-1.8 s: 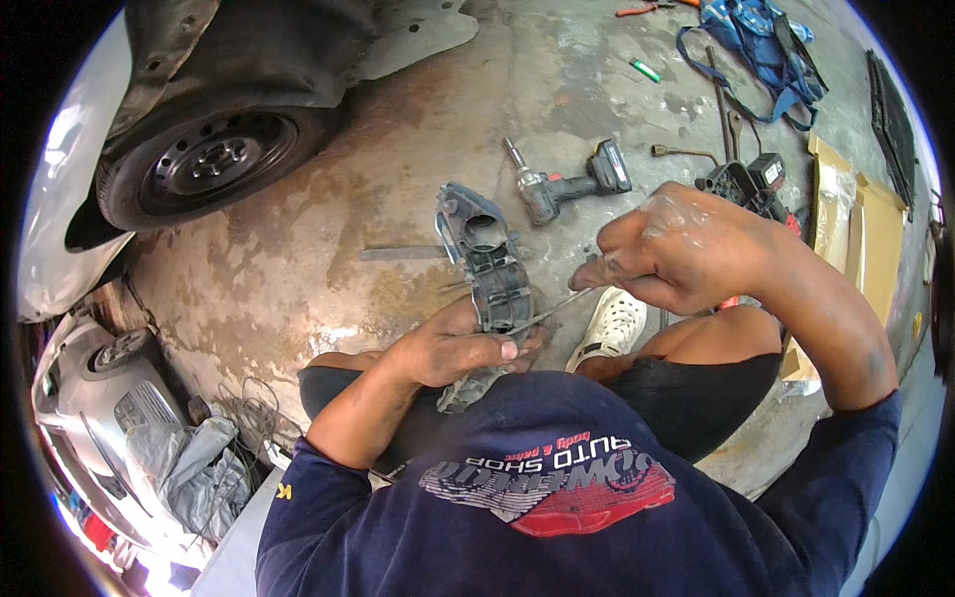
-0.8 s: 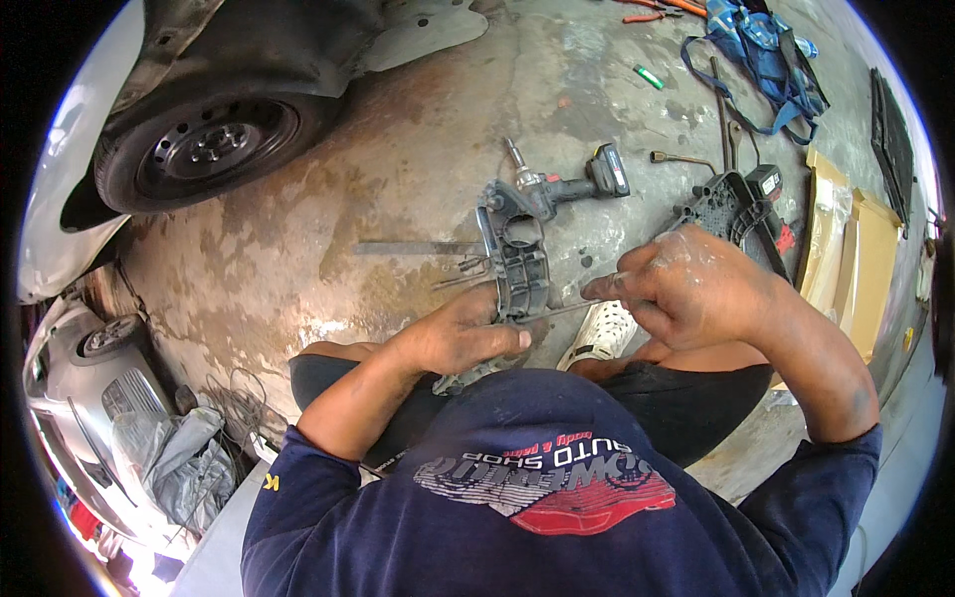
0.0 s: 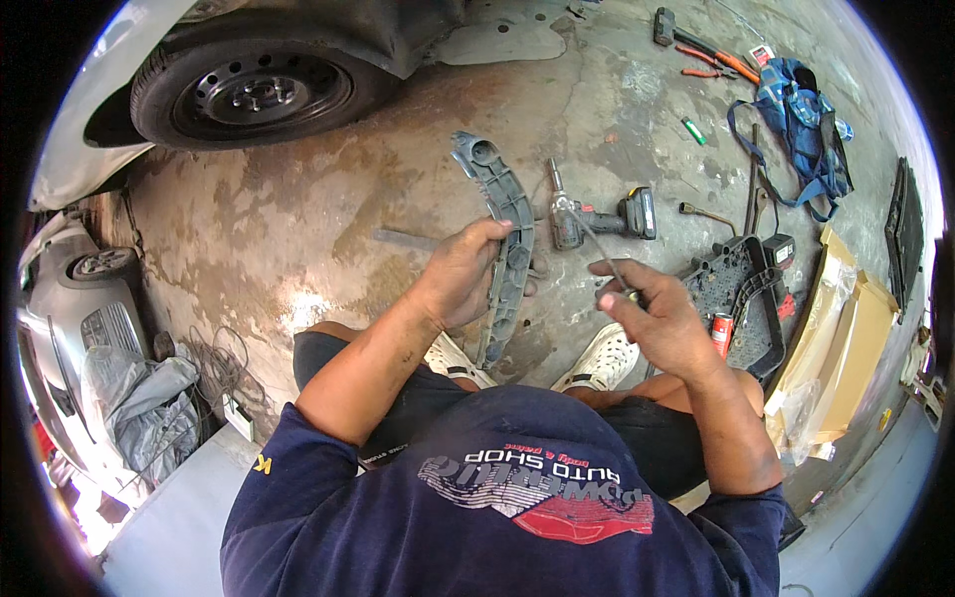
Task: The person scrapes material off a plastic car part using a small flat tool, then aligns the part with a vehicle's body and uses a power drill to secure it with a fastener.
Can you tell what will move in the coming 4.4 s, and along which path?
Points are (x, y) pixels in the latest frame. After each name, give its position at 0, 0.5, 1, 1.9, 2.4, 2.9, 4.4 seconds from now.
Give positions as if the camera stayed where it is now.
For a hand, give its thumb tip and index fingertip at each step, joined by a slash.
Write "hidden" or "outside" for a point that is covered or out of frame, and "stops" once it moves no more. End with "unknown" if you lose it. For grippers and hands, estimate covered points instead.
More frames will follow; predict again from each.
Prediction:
curved gray plastic bumper bracket: (515, 239) (500, 219) (476, 198) (468, 205) (462, 203) (438, 191) (418, 200)
flathead screwdriver: (612, 266) (599, 256) (555, 306) (524, 300) (581, 277) (525, 328) (506, 300)
left hand: (502, 216)/(534, 221) (515, 224)/(512, 210) (463, 164)/(489, 166) (445, 167)/(478, 172) (458, 173)/(474, 179) (427, 155)/(440, 175) (385, 160)/(399, 163)
right hand: (603, 303)/(597, 271) (584, 285)/(582, 251) (579, 338)/(555, 287) (525, 319)/(511, 279) (581, 304)/(564, 255) (554, 363)/(525, 323) (531, 344)/(514, 305)

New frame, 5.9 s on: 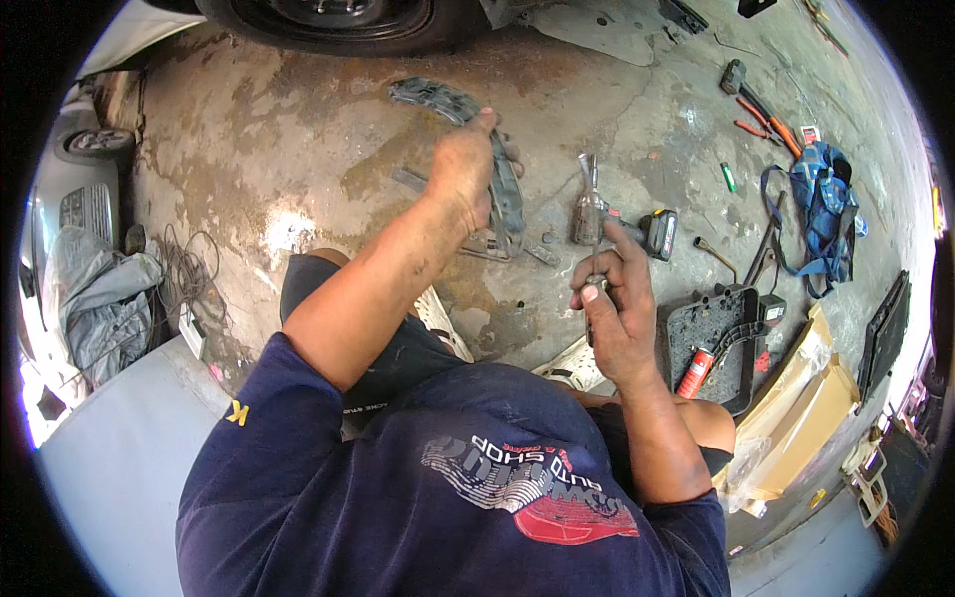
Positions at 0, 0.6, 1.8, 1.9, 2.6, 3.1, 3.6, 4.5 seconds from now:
curved gray plastic bumper bracket: (497, 157) (538, 187) (609, 219) (620, 174) outside stops
flathead screwdriver: (600, 246) (555, 275) hidden hidden (498, 288) stops
left hand: (490, 112)/(504, 127) (550, 172)/(553, 188) (560, 245)/(574, 218) (547, 209)/(567, 168) outside outside outside outside
right hand: (587, 283)/(602, 226) (527, 322)/(543, 292) (608, 239)/(614, 209) (611, 188)/(619, 163) unknown

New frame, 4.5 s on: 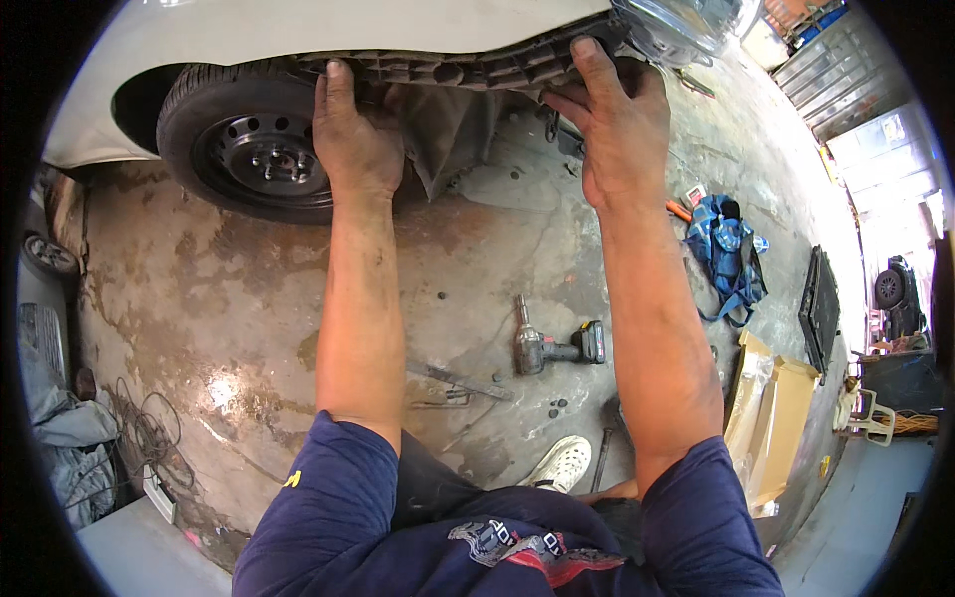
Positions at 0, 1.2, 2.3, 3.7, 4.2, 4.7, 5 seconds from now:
cordless impact drill: (530, 349) (530, 349) (530, 349) (530, 349) (532, 350) (616, 359) (660, 424)
left hand: (326, 64)/(347, 49) (517, 50)/(488, 33) (518, 145)/(512, 56) (435, 300)/(421, 280) (414, 393)/(412, 390) (533, 405)/(540, 397) (562, 405)/(552, 410)
right hand: (583, 45)/(598, 48) (576, 63)/(579, 64) (556, 290)/(558, 269) (579, 349)/(577, 330) (555, 347)/(547, 334) (631, 383)/(636, 342) (639, 447)/(654, 414)

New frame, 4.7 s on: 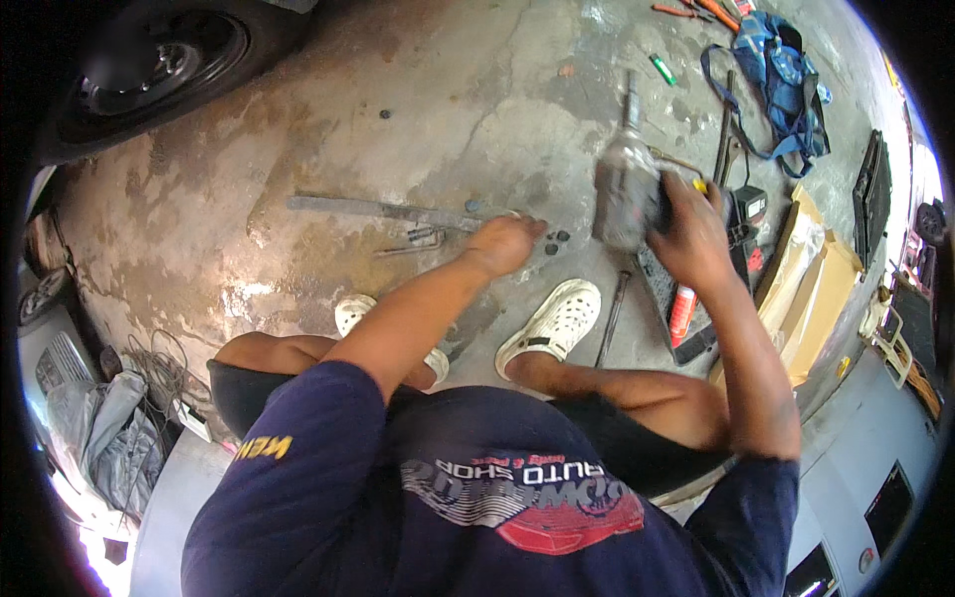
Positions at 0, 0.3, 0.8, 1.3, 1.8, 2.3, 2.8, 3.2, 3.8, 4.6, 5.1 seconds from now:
cordless impact drill: (627, 194) (687, 314) (654, 239) (617, 273) (567, 345) (610, 304) (497, 309) (534, 298) hidden hidden hidden
small metal bolt: hidden hidden hidden (525, 28) outside outside outside hidden hidden hidden hidden
left hand: (522, 242)/(533, 229) (563, 239)/(552, 244) (531, 171)/(521, 160) outside outside outside outside unknown
right hand: (652, 227)/(661, 168) (655, 327)/(682, 284) (620, 263)/(645, 231) (599, 253)/(608, 231) (577, 201)/(609, 181) (555, 228)/(587, 185) (540, 183)/(573, 133) (503, 184)/(558, 157) unknown

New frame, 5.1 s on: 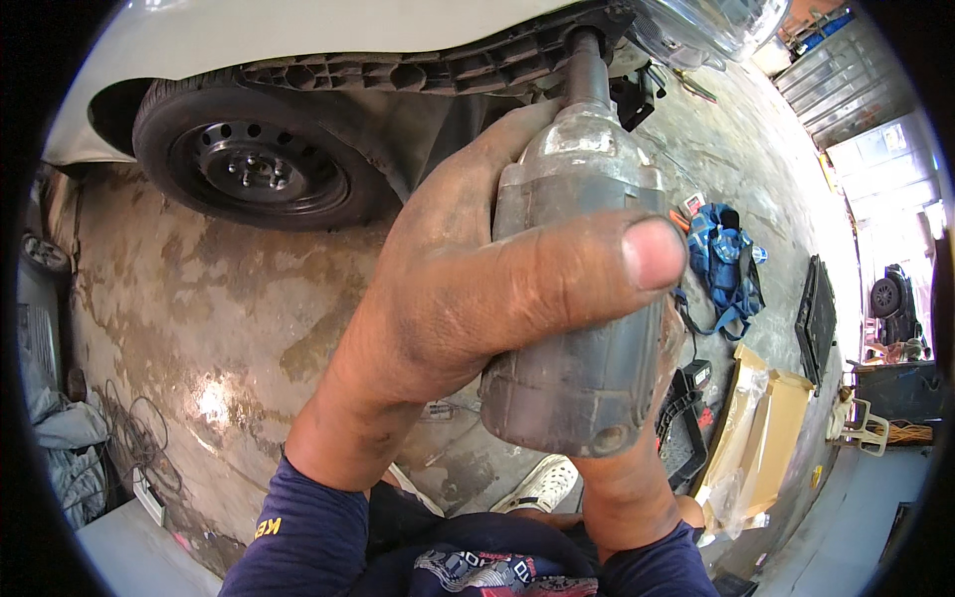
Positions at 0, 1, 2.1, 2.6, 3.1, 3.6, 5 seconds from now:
cordless impact drill: (575, 291) (559, 252) (684, 325) (652, 282) (634, 269) (625, 275) (623, 222)
left hand: (674, 225)/(633, 155) (503, 108)/(365, 40) (586, 139)/(612, 135) (516, 74)/outside (542, 36)/outside (449, 116)/(300, 13) (472, 47)/(487, 58)
right hand: (516, 335)/(574, 229) (538, 318)/(613, 250) (655, 320)/(667, 285) (603, 333)/(674, 257) (608, 298)/(645, 255) (604, 304)/(628, 262) (557, 254)/(567, 206)

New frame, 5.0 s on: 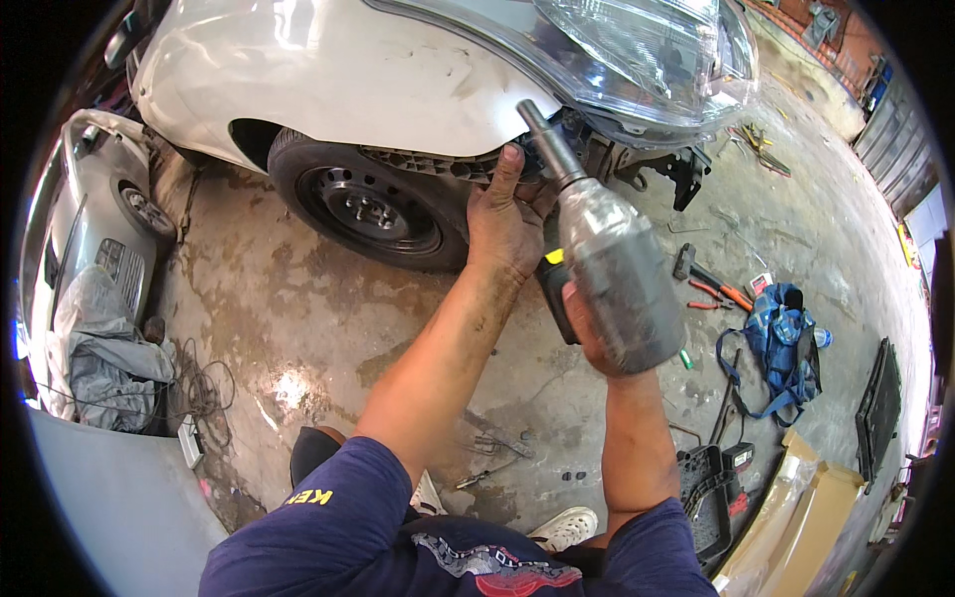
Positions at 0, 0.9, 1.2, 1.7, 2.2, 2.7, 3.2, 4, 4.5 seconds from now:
cordless impact drill: (618, 281) (543, 293) (522, 289) (567, 280) (660, 439) (598, 483) (584, 490) (585, 485) (573, 491)
left hand: (504, 150)/(525, 153) (505, 139)/(518, 145) (505, 131)/(527, 149) (522, 134)/(536, 153) (392, 175)/(418, 160) (407, 145)/(431, 136) (403, 143)/(430, 133) (419, 160)/(441, 141) (446, 161)/(459, 145)
right hand: (562, 302)/(573, 266) (498, 296)/(520, 260) (470, 303)/(506, 254) (523, 308)/(544, 269) (621, 438)/(628, 407) (574, 508)/(579, 478) (562, 514)/(568, 486) (565, 506)/(569, 490) (549, 513)/(559, 496)

